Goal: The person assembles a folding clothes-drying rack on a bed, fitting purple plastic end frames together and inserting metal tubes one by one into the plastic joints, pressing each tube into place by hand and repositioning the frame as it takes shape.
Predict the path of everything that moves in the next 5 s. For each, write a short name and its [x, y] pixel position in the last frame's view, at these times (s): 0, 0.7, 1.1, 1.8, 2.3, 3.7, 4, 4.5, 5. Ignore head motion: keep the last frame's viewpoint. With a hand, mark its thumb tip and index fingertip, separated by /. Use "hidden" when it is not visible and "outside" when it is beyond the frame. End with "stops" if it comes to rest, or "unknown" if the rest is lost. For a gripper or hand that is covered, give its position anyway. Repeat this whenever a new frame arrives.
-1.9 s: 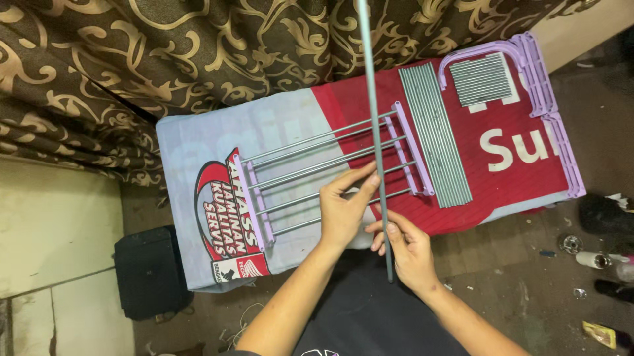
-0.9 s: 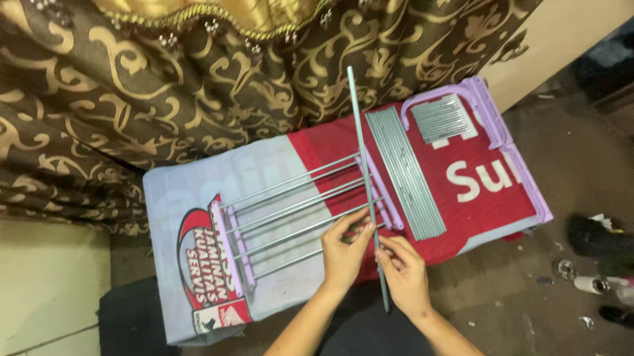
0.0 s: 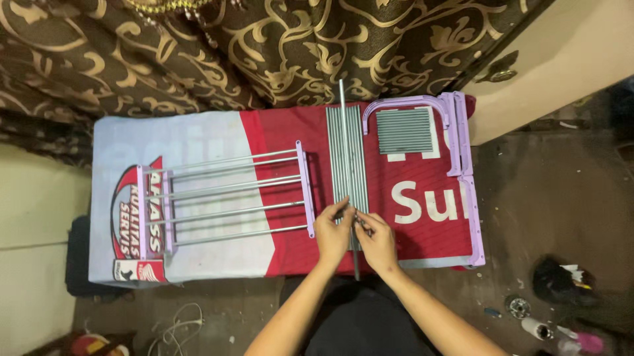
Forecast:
long metal tube: [349, 180] [335, 178] hidden hidden hidden hidden hidden hidden hidden
long metal tube: [226, 213] [226, 213] [226, 213] [226, 213] [226, 213] [231, 220] [220, 224] [223, 224] [227, 224]
left hand: [351, 209]/[347, 197] [334, 195]/[330, 188] [333, 196]/[328, 188] [354, 206]/[334, 188] [307, 225]/[308, 218] [289, 216]/[287, 214] [293, 213]/[290, 218] [290, 213]/[288, 217] [286, 215]/[282, 215]
right hand: [356, 224]/[357, 210] [389, 233]/[387, 228] [374, 224]/[376, 212] [365, 227]/[368, 210] [344, 223]/[347, 213] [310, 213]/[314, 211] stops

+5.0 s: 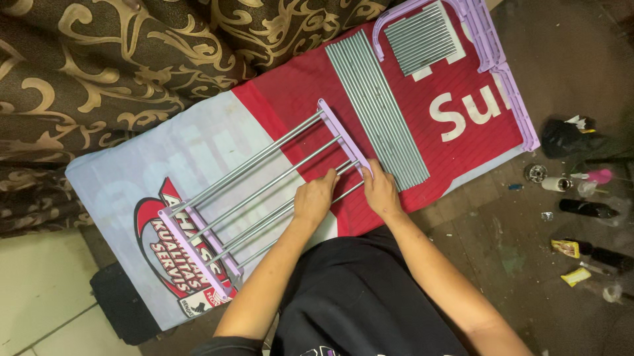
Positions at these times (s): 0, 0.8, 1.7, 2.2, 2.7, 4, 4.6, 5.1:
purple rack frame with metal tubes: [267, 198] [265, 200] [270, 201] [274, 194] [273, 181] [277, 178] [288, 176] [279, 181]
long metal tube: [281, 213] [281, 217] [275, 224] [279, 220] [275, 204] [273, 203] [305, 139] [374, 116]
left hand: [339, 178]/[331, 179] [338, 181]/[331, 183] [317, 193]/[309, 179] [230, 275]/[206, 277] [194, 239]/[188, 234] [190, 228]/[197, 227] [190, 227]/[197, 229] [185, 232]/[195, 233]
right hand: [362, 164]/[363, 160] [362, 165]/[363, 160] [362, 166]/[364, 157] [333, 187]/[330, 174] [323, 196]/[328, 190] [323, 199]/[330, 190] [367, 172]/[369, 167] [398, 159]/[399, 151]

